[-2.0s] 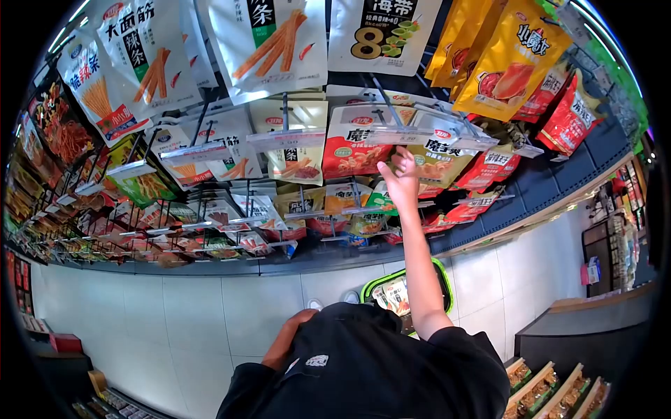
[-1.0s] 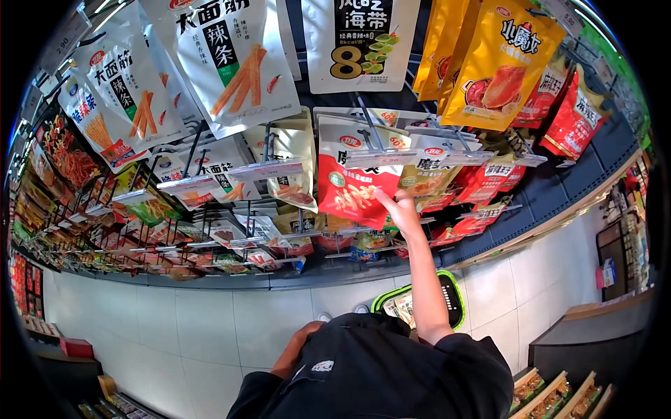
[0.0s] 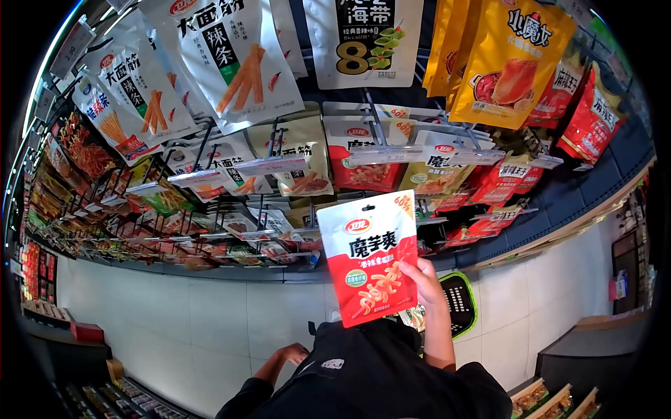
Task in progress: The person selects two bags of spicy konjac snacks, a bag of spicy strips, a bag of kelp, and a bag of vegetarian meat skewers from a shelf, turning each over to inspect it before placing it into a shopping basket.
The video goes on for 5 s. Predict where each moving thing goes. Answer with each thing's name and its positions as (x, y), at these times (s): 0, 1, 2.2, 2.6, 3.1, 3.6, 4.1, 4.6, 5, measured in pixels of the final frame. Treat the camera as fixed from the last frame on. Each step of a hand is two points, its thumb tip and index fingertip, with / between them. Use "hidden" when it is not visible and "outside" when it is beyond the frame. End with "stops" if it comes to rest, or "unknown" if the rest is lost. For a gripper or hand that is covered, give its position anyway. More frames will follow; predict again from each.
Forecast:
red and white konjac snack bag: (370, 257) (342, 266) (344, 257) (345, 257) (340, 259) (337, 260) (336, 259) (336, 260) (345, 254)
left hand: (308, 358)/(311, 358) (313, 377)/(314, 372) (297, 285)/(311, 282) (319, 284)/(323, 279) (316, 286)/(319, 282) (311, 287)/(316, 284) (311, 288)/(316, 284) (310, 287)/(314, 282) (306, 282)/(295, 267)
right hand: (402, 265)/(396, 262) (377, 278)/(370, 274) (372, 275)/(365, 269) (366, 288)/(366, 272) (363, 292)/(362, 275) stops

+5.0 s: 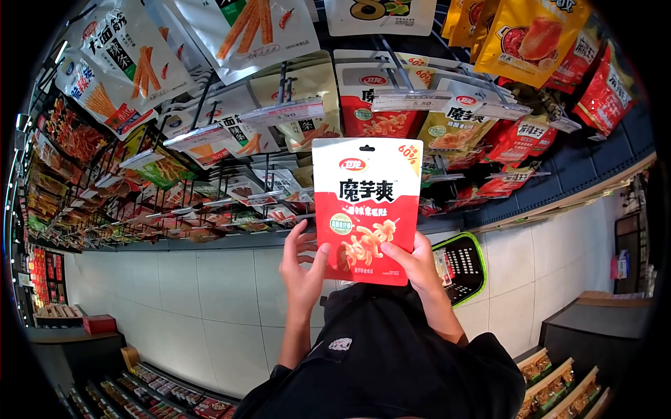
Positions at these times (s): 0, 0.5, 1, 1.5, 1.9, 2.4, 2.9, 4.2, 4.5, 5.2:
red and white konjac snack bag: (366, 211) (336, 211) (345, 221) (345, 221) (345, 220) (344, 220) (339, 220) (335, 229) (326, 224) (328, 227)
left hand: (326, 244)/(311, 228) (323, 252)/(334, 234) (324, 252)/(331, 238) (326, 252)/(333, 239) (326, 252)/(333, 239) (325, 252)/(332, 238) (324, 251)/(331, 239) (314, 247)/(315, 238) (301, 247)/(303, 238) (304, 251)/(306, 242)
right hand: (386, 246)/(385, 231) (358, 276)/(357, 252) (384, 245)/(376, 239) (383, 248)/(375, 244) (382, 249)/(374, 246) (382, 250)/(373, 247) (387, 242)/(380, 227) (381, 257)/(356, 249) (380, 248)/(358, 242) unknown

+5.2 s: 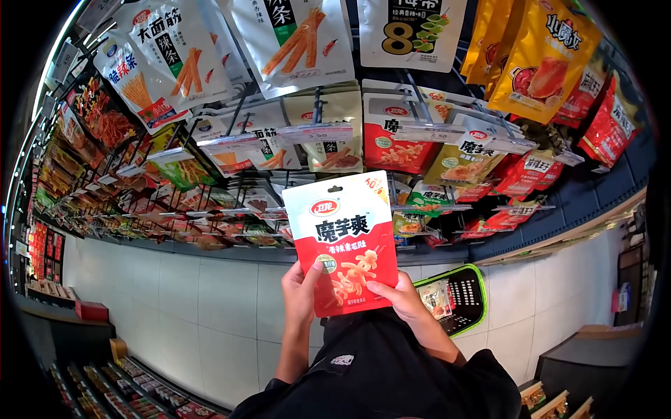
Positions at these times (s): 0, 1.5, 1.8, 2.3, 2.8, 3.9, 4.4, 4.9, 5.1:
red and white konjac snack bag: (343, 244) (370, 253) (423, 264) (447, 320) (438, 307) (432, 311) stops
left hand: (319, 263)/(321, 256) (334, 258)/(339, 258) (403, 263)/(402, 259) (428, 309)/(423, 308) (351, 327)/(340, 324) (372, 328)/(368, 327) (362, 318)/(365, 319) (359, 311)/(360, 310) (358, 310)/(357, 309)

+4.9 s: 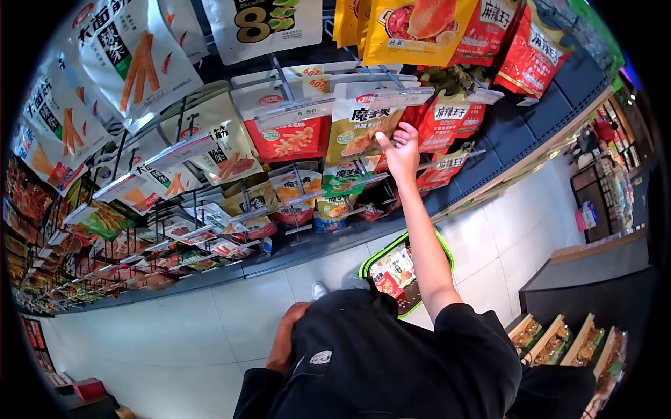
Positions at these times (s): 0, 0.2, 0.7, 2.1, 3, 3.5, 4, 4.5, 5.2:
gold and white konjac snack bag: (366, 125) (364, 121) (372, 126) (275, 245) (270, 250) (277, 251) (277, 252) stops
left hand: (311, 308)/(312, 306) (310, 307)/(310, 306) (304, 313)/(305, 311) (254, 280)/(258, 272) (251, 284)/(255, 273) unknown
right hand: (379, 136)/(401, 126) (381, 138)/(394, 134) (380, 155)/(382, 151) (314, 280)/(310, 267) stops

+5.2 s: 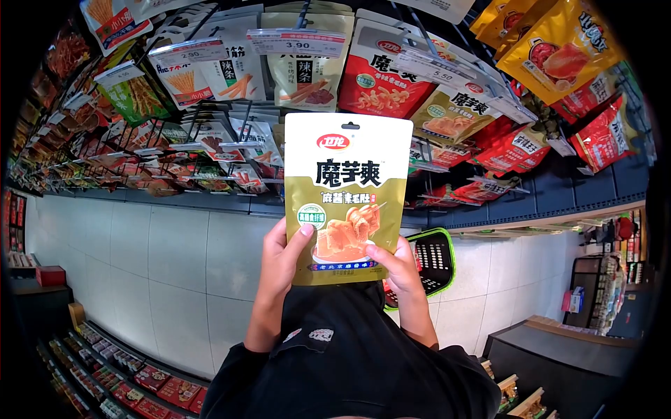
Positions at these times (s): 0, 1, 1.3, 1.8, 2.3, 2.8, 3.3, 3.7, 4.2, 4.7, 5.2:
gold and white konjac snack bag: (345, 199) (320, 187) (316, 194) (341, 208) (342, 207) (342, 205) (339, 205) (340, 205) (340, 204) (341, 204) (325, 195)
right hand: (370, 246)/(367, 231) (331, 286)/(345, 240) (343, 284)/(340, 265) (366, 266)/(362, 250) unknown

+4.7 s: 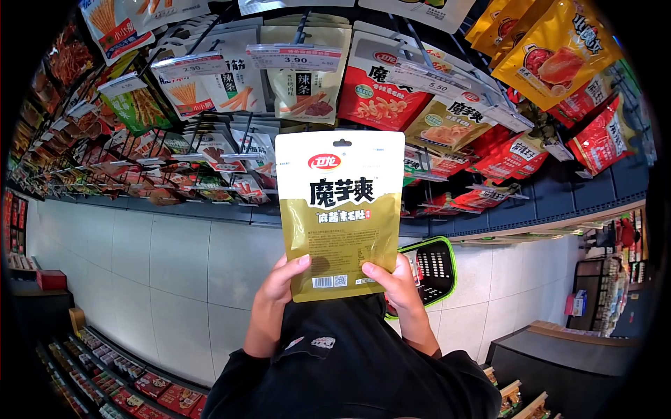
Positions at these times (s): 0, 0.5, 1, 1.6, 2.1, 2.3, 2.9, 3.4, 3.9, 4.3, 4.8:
gold and white konjac snack bag: (340, 215) (324, 206) (362, 205) (351, 215) (341, 219) (330, 228) (404, 239) (415, 289) (414, 271) stops
left hand: (305, 258)/(320, 238) (285, 250)/(306, 231) (331, 281)/(345, 224) (310, 245)/(312, 229) (311, 250)/(315, 240) (304, 255)/(309, 241) (417, 253)/(412, 241) (313, 279)/(306, 275) (287, 302)/(275, 298) (345, 301)/(338, 293) (350, 286)/(343, 288)
right hand: (366, 267)/(363, 252) (361, 260)/(378, 224) (354, 292)/(370, 223) unknown

